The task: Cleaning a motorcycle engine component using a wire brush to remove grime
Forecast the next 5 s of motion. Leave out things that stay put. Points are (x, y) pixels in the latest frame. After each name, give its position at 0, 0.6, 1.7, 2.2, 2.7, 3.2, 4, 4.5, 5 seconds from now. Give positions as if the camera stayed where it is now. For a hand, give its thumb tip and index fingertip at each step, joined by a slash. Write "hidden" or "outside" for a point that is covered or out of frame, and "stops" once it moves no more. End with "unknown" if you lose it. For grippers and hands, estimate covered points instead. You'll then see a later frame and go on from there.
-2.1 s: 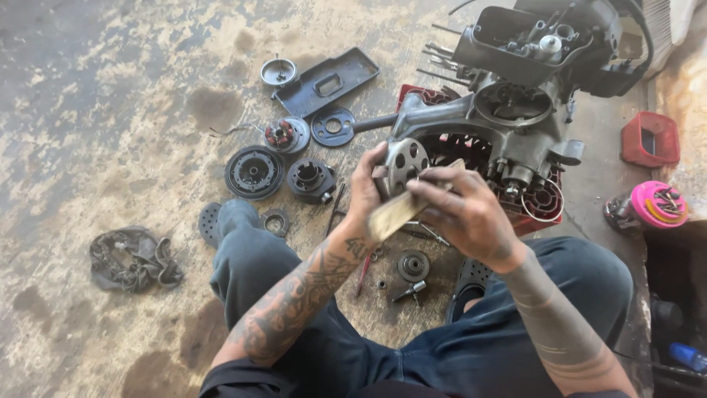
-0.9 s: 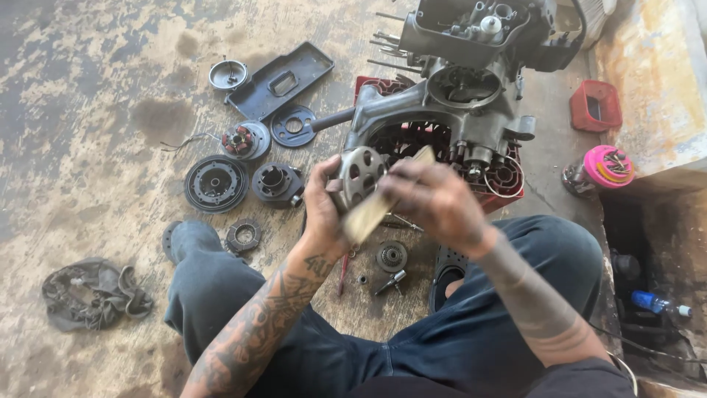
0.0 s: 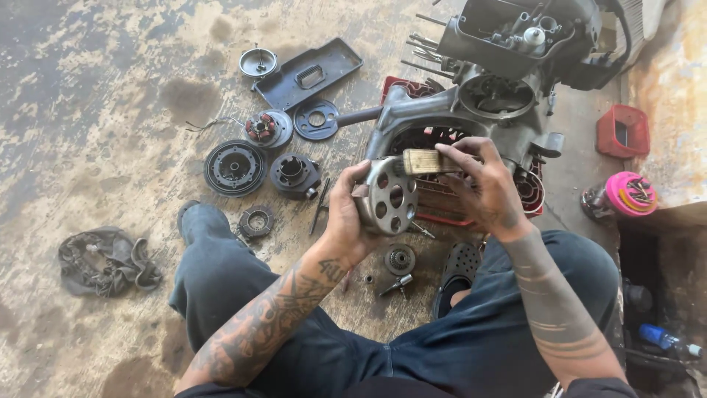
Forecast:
round perforated metal clutch basket: (389, 197) (382, 186) (377, 180) (383, 192) (379, 205) (384, 172) (369, 176) (372, 185) (378, 201)
wooden wire brush: (440, 163) (405, 213) (402, 222) (433, 179) (423, 187) (400, 209) (384, 213) (404, 178) (404, 183)
left hand: (360, 162)/(390, 175) (361, 156)/(387, 167) (337, 149)/(371, 152) (355, 155)/(389, 164) (349, 169)/(382, 181) (342, 152)/(365, 156) (332, 155)/(361, 161) (341, 157)/(369, 161) (363, 179)/(382, 161)
right hand: (445, 178)/(440, 146) (411, 220)/(394, 203) (409, 235)/(389, 222) (457, 184)/(431, 167) (428, 195)/(424, 170) (400, 225)/(404, 190) (392, 239)/(391, 198) (404, 200)/(401, 166) (409, 208)/(407, 174)

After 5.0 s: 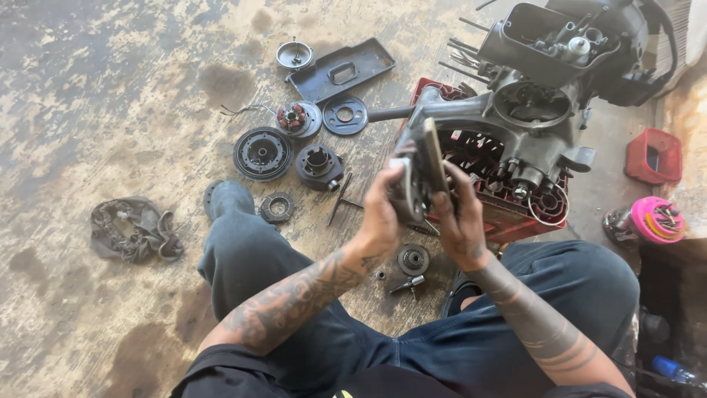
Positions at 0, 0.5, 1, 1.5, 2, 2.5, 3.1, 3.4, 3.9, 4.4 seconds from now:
round perforated metal clutch basket: (410, 186) (398, 168) (384, 161) (382, 178) (393, 175) (404, 172) (403, 177) (399, 174) (404, 181) (399, 185)
wooden wire brush: (436, 171) (425, 174) (411, 181) (407, 186) (426, 159) (416, 203) (453, 163) (445, 168) (438, 181) (417, 203)
left hand: (400, 161)/(417, 148) (393, 160)/(396, 122) (373, 146)/(383, 118) (367, 136)/(392, 141) (361, 140)/(387, 148) (383, 147)/(409, 161) (377, 143)/(406, 151) (372, 140)/(400, 145) (388, 150)/(413, 170) (384, 157)/(401, 173)
right hand: (439, 196)/(440, 163) (436, 200)/(430, 166) (423, 210)/(414, 180) (410, 208)/(414, 169) (434, 180)/(436, 147) (418, 212)/(407, 191) (453, 177)/(447, 150) (451, 179)/(439, 157) (444, 188)/(432, 168) (424, 215)/(408, 197)

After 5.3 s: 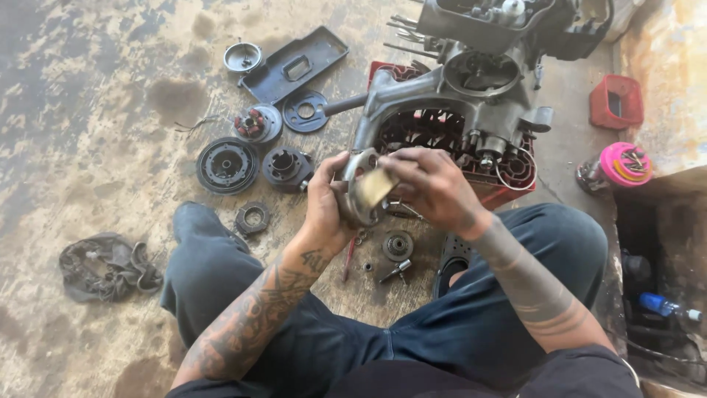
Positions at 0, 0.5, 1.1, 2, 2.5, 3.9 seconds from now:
round perforated metal clutch basket: (359, 187) (367, 190) (350, 177) (340, 168) (361, 179) (344, 176)
wooden wire brush: (387, 182) (394, 165) (372, 191) (374, 205) (389, 195) (377, 212)
left hand: (344, 154)/(371, 169) (345, 152)/(373, 163) (330, 147)/(357, 162) (324, 131)/(339, 140) (353, 159)/(370, 140) (323, 148)/(345, 140)
right hand: (396, 188)/(384, 163) (408, 176)/(402, 149) (383, 202)/(374, 170) (375, 211)/(370, 182) (387, 194)/(383, 171) (368, 217)/(368, 185)

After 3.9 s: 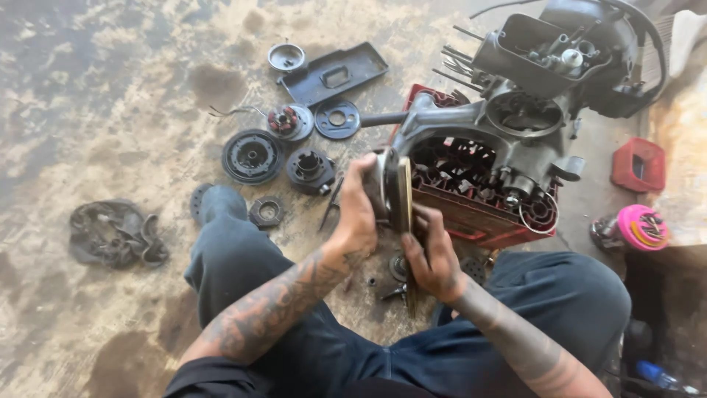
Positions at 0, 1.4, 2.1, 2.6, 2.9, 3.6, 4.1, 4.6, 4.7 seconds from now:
round perforated metal clutch basket: (382, 189) (394, 195) (392, 196) (394, 191) (394, 192) (392, 194) (383, 184) (393, 176) (390, 172)
wooden wire brush: (408, 230) (420, 214) (423, 219) (422, 218) (426, 217) (430, 212) (414, 227) (424, 212) (406, 228)
left hand: (369, 158)/(389, 155) (382, 164)/(394, 176) (377, 163)/(389, 177) (374, 160)/(388, 169) (377, 161)/(388, 170) (373, 163)/(385, 170) (368, 161)/(391, 151) (367, 155)/(393, 135) (368, 153)/(397, 131)
right hand: (399, 233)/(403, 202) (423, 211)/(423, 193) (420, 214)/(417, 197) (416, 220)/(418, 197) (420, 218)/(420, 199) (423, 209)/(429, 185) (409, 241)/(414, 212) (408, 215)/(420, 191) (398, 247)/(403, 218)

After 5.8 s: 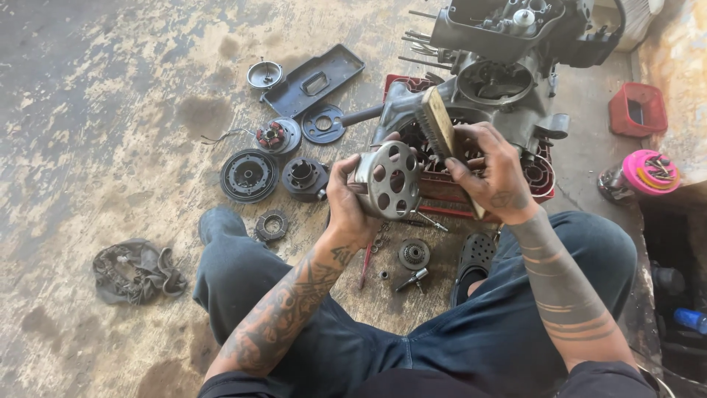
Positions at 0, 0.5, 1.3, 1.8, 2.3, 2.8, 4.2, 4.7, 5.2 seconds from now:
round perforated metal clutch basket: (390, 179) (395, 188) (396, 188) (391, 183) (385, 182) (389, 186) (408, 191) (400, 187) (411, 170)
wooden wire brush: (453, 153) (440, 169) (434, 167) (412, 193) (407, 199) (457, 155) (467, 160) (458, 168) (458, 162)
left hand: (355, 161)/(394, 137) (365, 158)/(397, 155) (375, 159)/(407, 150) (372, 155)/(404, 155) (366, 154)/(390, 161) (356, 156)/(390, 160) (390, 161)/(404, 174) (385, 159)/(403, 163) (418, 192)/(411, 127)
right hand: (444, 159)/(451, 129) (451, 185)/(443, 155) (436, 178)/(422, 158) (415, 213)/(395, 196) (417, 208)/(401, 187) (450, 158)/(460, 128) (464, 161)/(469, 133) (454, 171)/(454, 141) (470, 178)/(451, 145)

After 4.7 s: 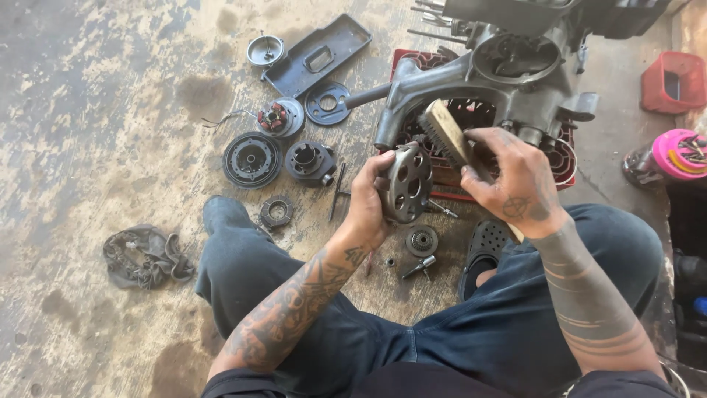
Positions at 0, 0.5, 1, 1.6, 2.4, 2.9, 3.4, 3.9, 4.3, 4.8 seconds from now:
wooden wire brush: (470, 164) (470, 160) (477, 160) (482, 156) (486, 154) (487, 156) (482, 174) (482, 171) (481, 159) (482, 164)
left hand: (389, 154)/(409, 155) (423, 200)/(416, 123) (431, 209)/(421, 130) (432, 212)/(422, 134) (434, 212)/(426, 136) (437, 213)/(429, 137) (438, 222)/(429, 145) stops
right hand: (465, 167)/(466, 133) (482, 178)/(462, 141) (495, 178)/(476, 141) (501, 173)/(481, 139) (506, 172)/(486, 139) (507, 174)/(484, 140) (503, 192)/(478, 156) (503, 190)/(477, 154) (505, 180)/(481, 145) (506, 183)/(480, 146)

